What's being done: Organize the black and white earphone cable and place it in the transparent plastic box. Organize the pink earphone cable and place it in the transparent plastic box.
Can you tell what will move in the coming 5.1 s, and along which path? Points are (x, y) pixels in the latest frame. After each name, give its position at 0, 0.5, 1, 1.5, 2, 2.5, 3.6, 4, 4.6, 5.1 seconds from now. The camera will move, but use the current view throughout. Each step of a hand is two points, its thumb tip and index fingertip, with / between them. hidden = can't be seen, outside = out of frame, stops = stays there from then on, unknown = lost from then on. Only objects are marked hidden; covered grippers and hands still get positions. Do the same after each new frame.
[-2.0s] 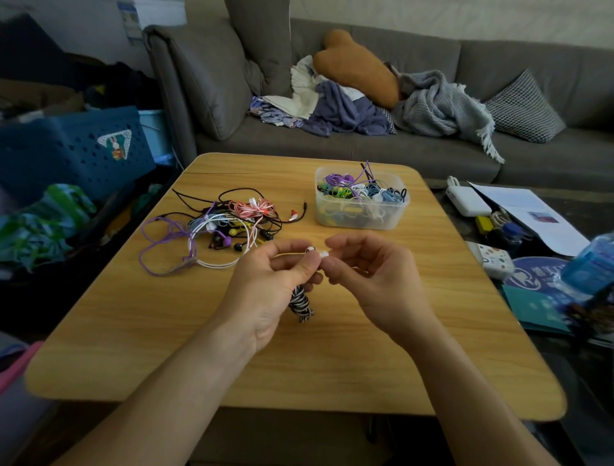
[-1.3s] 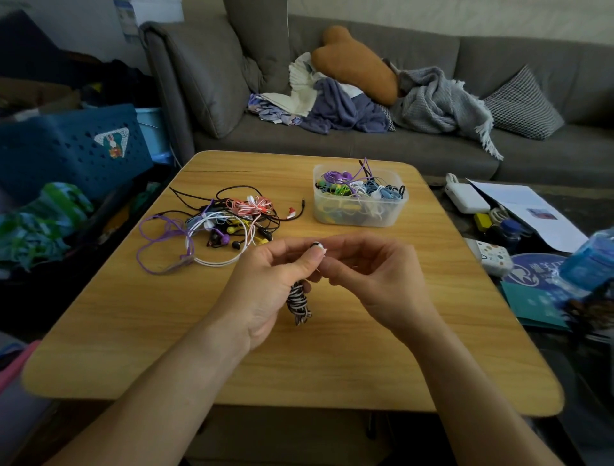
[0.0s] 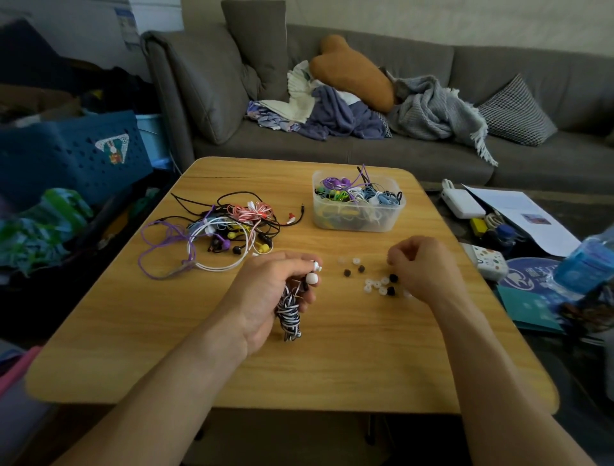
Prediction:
black and white earphone cable: (290, 307) (302, 300) (298, 305) (296, 313) (310, 305) (285, 334) (296, 300) (293, 286) (317, 256) (378, 166)
white silicone ear tip: (312, 279) (317, 269) (317, 272) (318, 286) (315, 293) (313, 300) (304, 261) (293, 256) hidden hidden
white silicone ear tip: (361, 262) (323, 252) (323, 258) (328, 271) (322, 277) (318, 281) (298, 246) (284, 245) hidden hidden
left hand: (313, 268)/(324, 265) (312, 254)/(318, 247) (314, 256)/(318, 251) (315, 267)/(319, 269) (309, 273)/(314, 275) (306, 278)/(310, 282) (299, 245)/(300, 243) (288, 246)/(290, 236) (308, 246)/(316, 229) (271, 228)/(268, 212)
right hand: (393, 251)/(389, 257) (327, 261)/(328, 246) (328, 264)/(325, 255) (332, 276)/(326, 267) (323, 281)/(322, 271) (322, 285)/(318, 277) (315, 254)/(300, 240) (298, 283)/(303, 251) (308, 258)/(311, 241) (381, 155)/(384, 156)

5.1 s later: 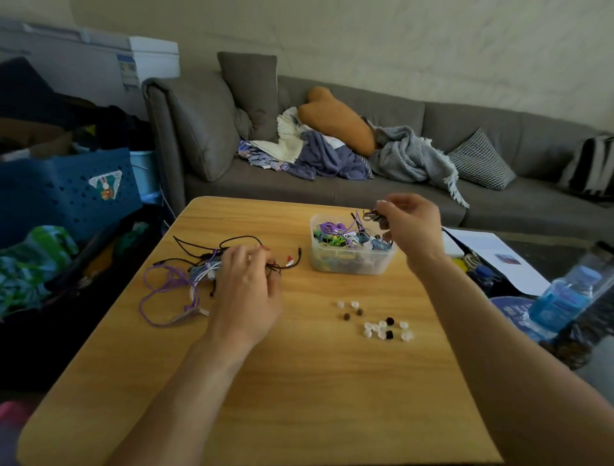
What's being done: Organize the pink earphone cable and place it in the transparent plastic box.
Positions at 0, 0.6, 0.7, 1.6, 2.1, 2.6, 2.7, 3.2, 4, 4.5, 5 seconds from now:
black and white earphone cable: (376, 218) (359, 236) (356, 236) (377, 237) stops
pink earphone cable: (272, 261) (272, 261) (272, 261) (264, 220) (321, 245) (357, 307) (354, 315) (291, 330) (309, 323) (310, 328) (315, 334)
left hand: (277, 274)/(273, 258) (256, 275)/(245, 250) (257, 280)/(244, 252) (240, 265)/(231, 251) (319, 281)/(285, 235) (304, 296)/(301, 324) (292, 280)/(295, 307) (284, 313)/(284, 279) (306, 282)/(307, 280) (308, 302)/(316, 296) (314, 305)/(323, 301)
right hand: (377, 208)/(379, 208) (366, 216)/(370, 230) (370, 218)/(368, 226) (272, 210)/(272, 212) (333, 241)/(318, 241) (348, 300)/(343, 301) (343, 305)/(339, 308) (310, 316)/(313, 302) (323, 311)/(321, 300) (331, 300)/(324, 282) (361, 296)/(354, 297)

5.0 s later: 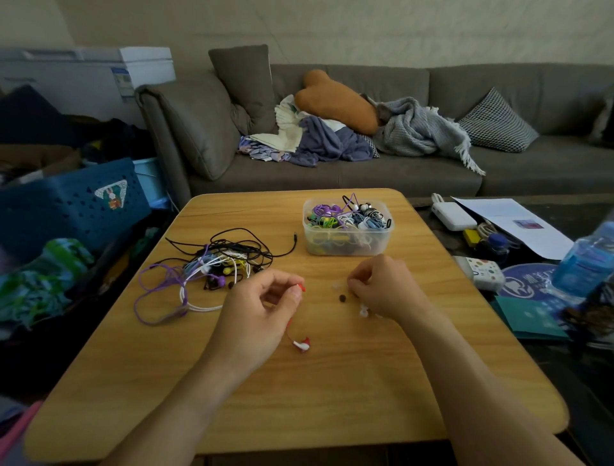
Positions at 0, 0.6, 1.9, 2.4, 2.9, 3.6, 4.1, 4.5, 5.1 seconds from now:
pink earphone cable: (293, 317) (297, 313) (282, 314) (277, 318) (285, 325) (281, 327) (287, 324) stops
white silicone ear tip: hidden (309, 269) (289, 280) (282, 293) (299, 297) (296, 285) (295, 296) (295, 300) (288, 287)
left hand: (297, 288)/(305, 283) (302, 283)/(306, 269) (280, 282)/(284, 279) (274, 293)/(277, 285) (284, 294)/(291, 294) (290, 290)/(288, 280) (289, 293)/(294, 287) (291, 300)/(296, 297) (286, 289)/(287, 281)
right hand: (356, 276)/(349, 278) (315, 279)/(313, 271) (294, 290)/(290, 278) (289, 296)/(281, 290) (305, 300)/(289, 297) (297, 291)/(295, 276) (304, 297)/(295, 288) (299, 298)/(298, 294) (294, 296)/(282, 276)

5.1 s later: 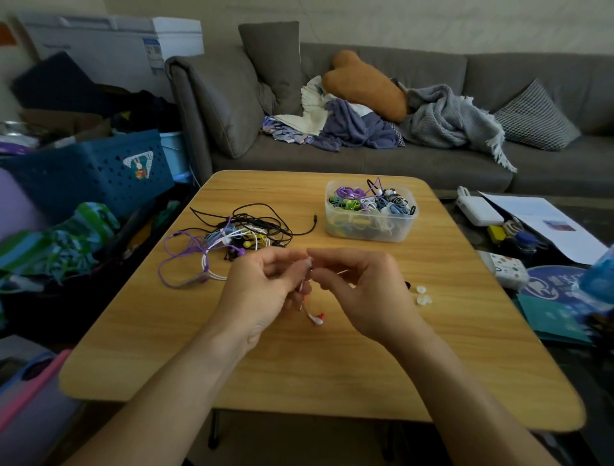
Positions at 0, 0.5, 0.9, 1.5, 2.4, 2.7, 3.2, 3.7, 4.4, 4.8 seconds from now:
pink earphone cable: (304, 296) (294, 290) (313, 307) (322, 306) (334, 305) (328, 309) (326, 304) (328, 302) (326, 305) (327, 312)
white silicone ear tip: (310, 261) (268, 264) hidden hidden hidden hidden (296, 279) (296, 281) (297, 287) hidden
white silicone ear tip: hidden hidden hidden hidden hidden (360, 250) (338, 257) (344, 264) (343, 277) (338, 281)
left hand: (307, 264)/(309, 256) (274, 251)/(282, 249) (304, 250)/(305, 238) (322, 271)/(323, 264) (332, 283)/(334, 275) (337, 275)/(335, 261) (337, 267)/(333, 255) (333, 269)/(333, 258) (333, 276)/(335, 268) (330, 281)/(332, 278)
right hand: (315, 271)/(304, 251) (314, 301)/(312, 300) (331, 253)/(319, 261) (348, 251)/(340, 247) (405, 254)/(411, 252) (362, 266)/(367, 252) (345, 272)/(344, 260) (352, 274)/(343, 259) (349, 282)/(340, 274) (344, 284)/(336, 276)

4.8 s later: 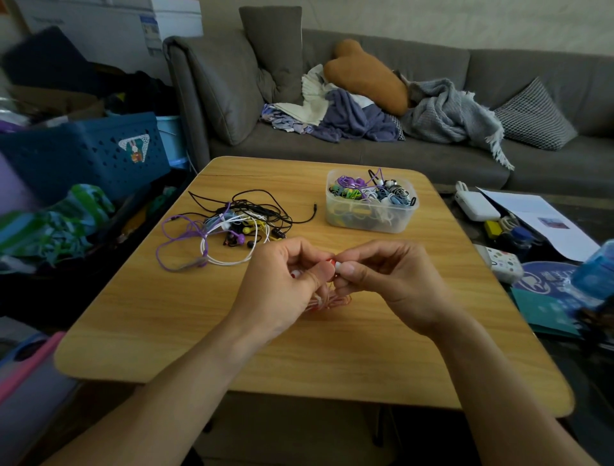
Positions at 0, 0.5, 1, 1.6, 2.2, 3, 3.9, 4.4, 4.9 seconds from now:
pink earphone cable: (327, 298) (318, 294) (303, 316) (302, 323) (315, 322) (323, 320) (311, 324) (308, 311) (307, 250)
white silicone ear tip: hidden hidden hidden hidden hidden (291, 287) (282, 277) (278, 273) hidden
white silicone ear tip: (339, 267) (337, 258) (333, 260) (329, 264) (329, 254) (325, 262) (326, 270) (291, 254) hidden
left hand: (331, 267)/(333, 264) (326, 254)/(330, 252) (333, 265)/(334, 266) (322, 263)/(326, 259) (323, 258)/(325, 253) (323, 263)/(325, 270) (323, 274)/(323, 275) (290, 242)/(305, 251) (299, 251)/(318, 250)
right hand: (345, 270)/(337, 262) (342, 262)/(331, 255) (337, 262)/(332, 266) (331, 266)/(330, 267) (328, 260)/(326, 260) (326, 267)/(325, 258) (332, 270)/(328, 270) (303, 330)/(307, 278) (310, 259)/(310, 242)

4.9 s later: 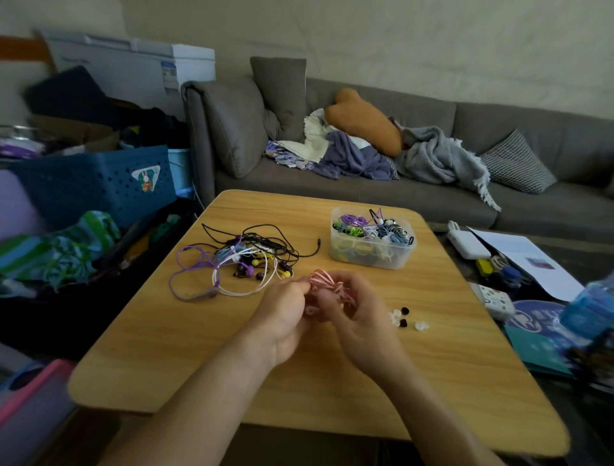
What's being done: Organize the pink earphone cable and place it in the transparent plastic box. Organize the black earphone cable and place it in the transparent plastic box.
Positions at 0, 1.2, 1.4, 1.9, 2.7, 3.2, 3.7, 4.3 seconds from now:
pink earphone cable: (329, 287) (372, 137) (380, 120) (346, 201) (345, 208) stops
black earphone cable: (265, 243) (265, 243) (265, 243) (265, 243) (265, 243) (260, 244) (283, 213) (282, 280)
left hand: (309, 285)/(326, 283) (284, 236)/(292, 238) (282, 237)/(290, 238) (273, 237)/(280, 240) (270, 259)/(263, 240) (254, 252)/(248, 237) (245, 230)/(232, 208) (269, 254)/(274, 240)
right hand: (320, 292)/(320, 277) (381, 147)/(377, 164) (382, 136)/(378, 145) (349, 194)/(359, 217) (354, 196)/(358, 195) (271, 239)/(270, 230) (290, 180)/(289, 186) (280, 278)/(279, 270)

